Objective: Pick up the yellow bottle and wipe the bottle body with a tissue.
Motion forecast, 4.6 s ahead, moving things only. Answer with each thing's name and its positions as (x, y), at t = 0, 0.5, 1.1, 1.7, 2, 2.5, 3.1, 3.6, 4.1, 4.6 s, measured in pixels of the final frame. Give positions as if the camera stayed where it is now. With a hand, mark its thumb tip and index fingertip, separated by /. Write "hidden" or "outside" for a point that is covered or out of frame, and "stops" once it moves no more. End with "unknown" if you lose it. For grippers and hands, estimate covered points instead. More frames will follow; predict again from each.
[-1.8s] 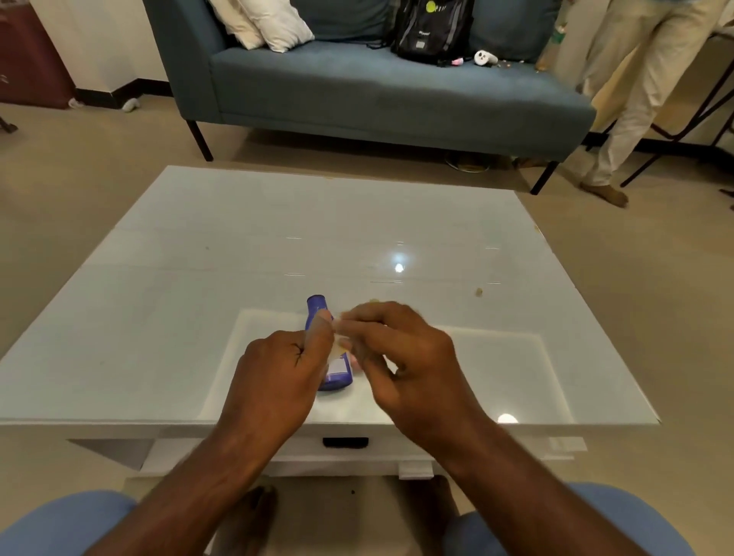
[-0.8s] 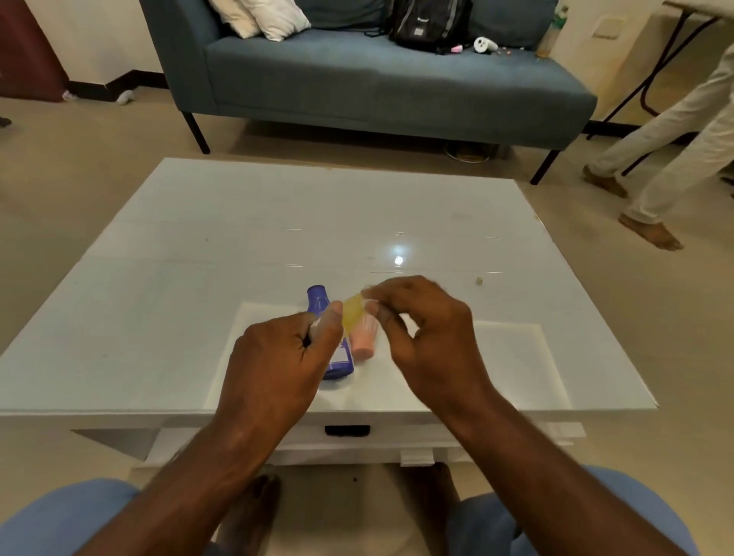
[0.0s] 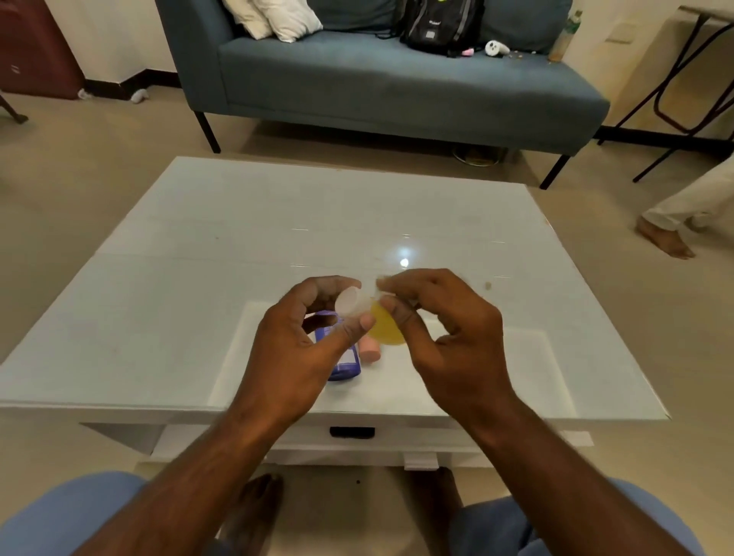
yellow bottle with white cap: (380, 320) (368, 338) (365, 339) (364, 335) (363, 333) (364, 335) (355, 301) (356, 273) (363, 280) (364, 289)
white tissue: (381, 292) (386, 298) (376, 299) (375, 298) (375, 299) (375, 294) (392, 298) (389, 312) (382, 302) (389, 299)
left hand: (370, 318)/(355, 282) (365, 311)/(353, 277) (372, 324)/(351, 290) (373, 326)/(348, 292) (373, 325)/(350, 290) (379, 327)/(357, 289) (335, 290)/(325, 259) (319, 279)/(306, 255) (346, 297)/(357, 349) (340, 292)/(379, 338)
right hand: (394, 303)/(389, 285) (385, 305)/(380, 285) (387, 308)/(381, 287) (387, 307)/(382, 287) (385, 307)/(381, 287) (393, 303)/(388, 282) (394, 306)/(392, 290) (404, 288)/(401, 282) (385, 307)/(381, 284) (391, 308)/(382, 283)

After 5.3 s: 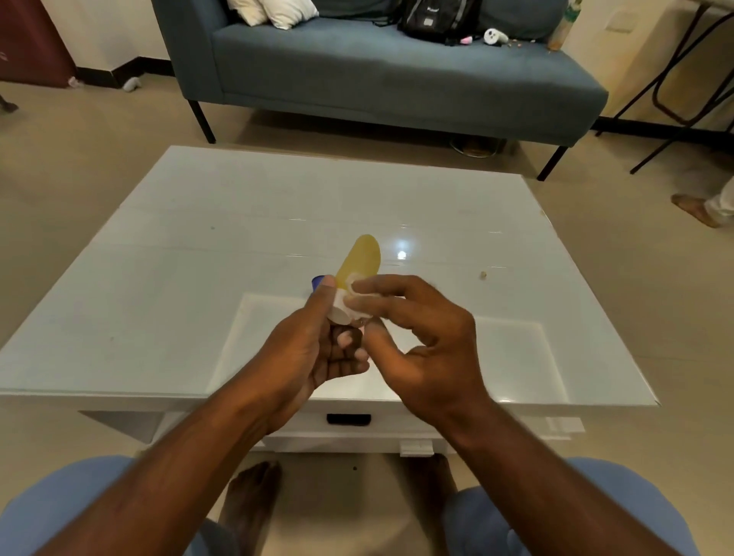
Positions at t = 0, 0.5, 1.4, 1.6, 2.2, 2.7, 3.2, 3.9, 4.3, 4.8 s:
yellow bottle with white cap: (358, 268) (360, 284) (362, 288) (356, 270) (266, 250) (362, 266) (368, 302) (333, 248) (398, 247) (426, 252)
white tissue: (354, 299) (386, 277) (399, 274) (371, 301) (402, 286) (404, 284) (366, 292) (359, 322) (399, 280) (388, 279)
left hand: (335, 280)/(377, 323) (338, 282)/(375, 329) (338, 281)/(368, 331) (327, 276)/(360, 322) (258, 281)/(239, 267) (320, 288)/(312, 265) (326, 278)/(334, 265) (257, 237)/(278, 234) (322, 263)/(318, 266) (379, 312)/(346, 320)
right hand: (378, 318)/(362, 295) (396, 290)/(386, 266) (403, 275)/(397, 255) (379, 311)/(366, 290) (415, 272)/(413, 257) (412, 268)/(407, 252) (370, 294)/(362, 281) (366, 295)/(358, 288) (404, 267)/(406, 252) (388, 274)/(386, 265)

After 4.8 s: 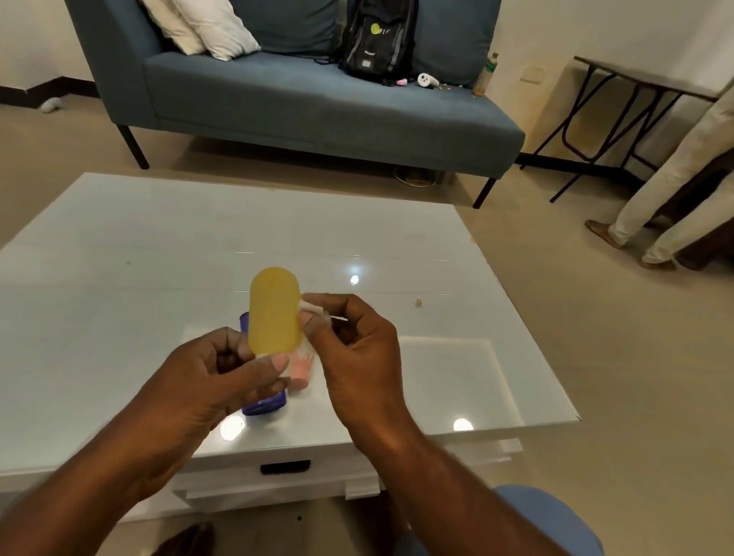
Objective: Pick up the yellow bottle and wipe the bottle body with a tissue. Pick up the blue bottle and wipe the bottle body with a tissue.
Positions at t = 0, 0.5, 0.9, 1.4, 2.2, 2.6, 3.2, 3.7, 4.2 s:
yellow bottle with white cap: (274, 314) (160, 347) (188, 357) (171, 373) stops
blue bottle: (263, 390) (263, 390) (263, 390) (239, 368) (218, 340) (222, 340) (239, 357) (230, 369) (236, 391)
white tissue: (310, 316) (315, 328) (314, 329) (313, 331) (305, 333) (304, 332) (302, 328) (259, 363) (293, 328)
left hand: (293, 355)/(267, 362) (171, 354)/(136, 333) (212, 371)/(162, 338) (267, 370)/(228, 339) (248, 333)/(238, 327) (254, 327)/(252, 318) (251, 321)/(282, 338) (250, 332)/(276, 344) (255, 338)/(288, 361)
right hand: (308, 311)/(307, 301) (319, 312)/(317, 299) (322, 311)/(320, 299) (319, 311)/(317, 301) (315, 313)/(313, 302) (313, 312)/(313, 302) (292, 333)/(299, 311) (271, 376)/(257, 353) (301, 340)/(288, 321)

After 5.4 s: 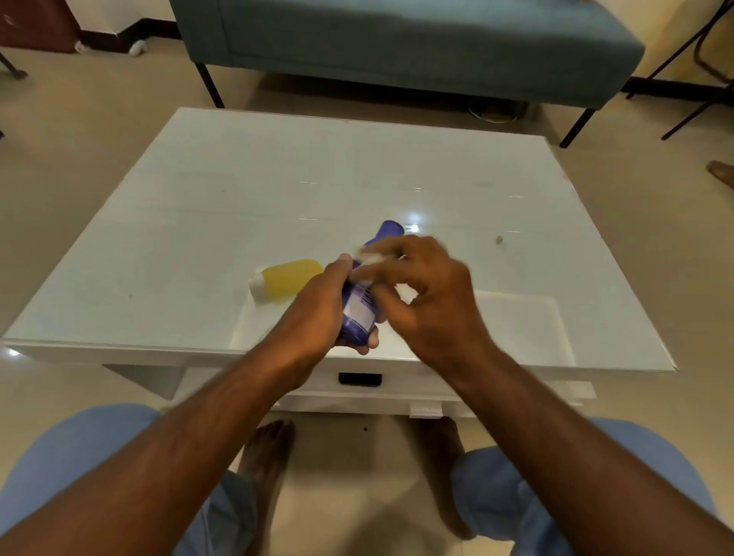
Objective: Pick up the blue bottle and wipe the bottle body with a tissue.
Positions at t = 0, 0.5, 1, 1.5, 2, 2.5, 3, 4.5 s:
blue bottle: (364, 292) (364, 277) (353, 269) (353, 261) (350, 260) (364, 272) (354, 273) (348, 258)
white tissue: (368, 261) (383, 259) (376, 259) (377, 256) (376, 260) (389, 244) (371, 270) (361, 267)
left hand: (348, 255)/(383, 288) (348, 250)/(379, 276) (342, 242)/(375, 270) (342, 237)/(376, 267) (341, 237)/(374, 265) (353, 250)/(387, 277) (347, 253)/(374, 279) (329, 241)/(359, 263)
right hand: (377, 278)/(359, 265) (392, 267)/(382, 248) (385, 266)/(378, 249) (381, 261)/(377, 244) (374, 263)/(372, 241) (398, 250)/(392, 236) (381, 274)/(371, 259) (363, 279)/(360, 257)

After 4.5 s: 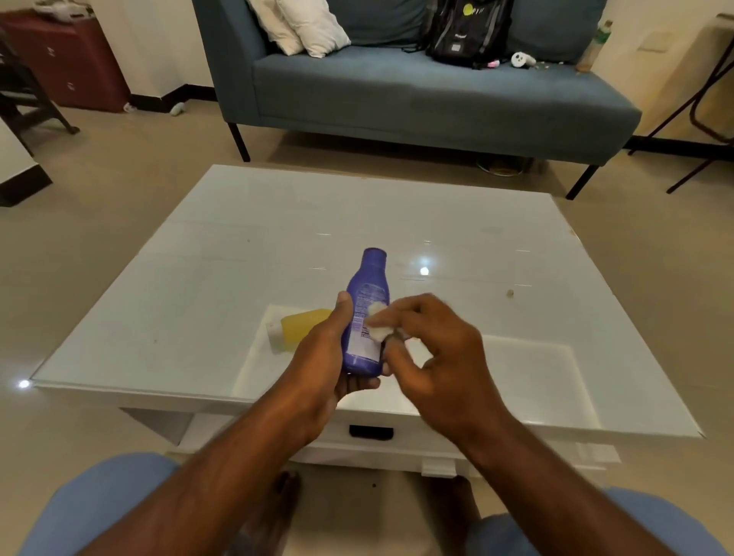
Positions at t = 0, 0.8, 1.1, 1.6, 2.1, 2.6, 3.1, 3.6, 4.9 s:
blue bottle: (366, 314) (340, 303) (341, 304) (362, 320) (374, 340) (376, 339) (378, 335) (382, 328) (377, 349)
white tissue: (378, 324) (371, 332) (338, 341) (371, 316) (373, 321) (370, 324) (397, 308) (411, 300) (395, 313)
left hand: (349, 299)/(376, 319) (317, 285)/(357, 293) (322, 287)/(371, 300) (345, 299)/(381, 312) (334, 291)/(401, 330) (332, 301)/(398, 333) (343, 310)/(390, 333) (364, 301)/(383, 323) (371, 313)/(396, 324)
right hand: (381, 336)/(378, 314) (365, 352)/(365, 322) (343, 380)/(340, 348) (377, 342)/(376, 314) (380, 345)/(372, 311) (385, 346)/(368, 317) (413, 325)/(395, 300) (424, 310)/(406, 287) (420, 320)/(392, 304)

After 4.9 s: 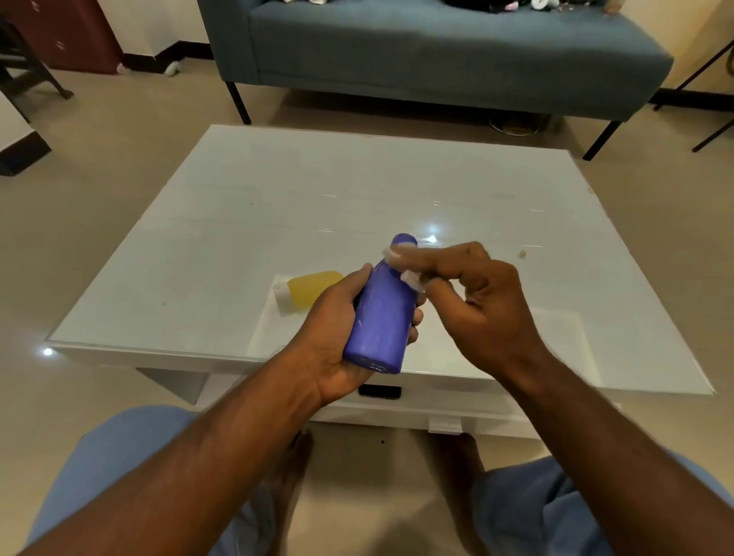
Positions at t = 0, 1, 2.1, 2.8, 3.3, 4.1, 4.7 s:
blue bottle: (385, 307) (383, 303) (354, 302) (342, 278) (343, 273) (336, 278) (327, 287)
white tissue: (405, 269) (393, 277) (374, 304) (384, 338) (379, 290) (357, 313) (364, 316)
left hand: (379, 270)/(406, 282) (379, 263)/(405, 276) (364, 254)/(376, 273) (325, 241)/(367, 250) (318, 240)/(359, 244) (323, 254)/(353, 265) (310, 261)/(340, 268)
right hand: (430, 277)/(401, 261) (416, 294)/(386, 271) (378, 320)/(369, 292) (378, 340)/(370, 326) (393, 290)/(382, 275) (367, 315)/(371, 309) (370, 316)/(369, 311)

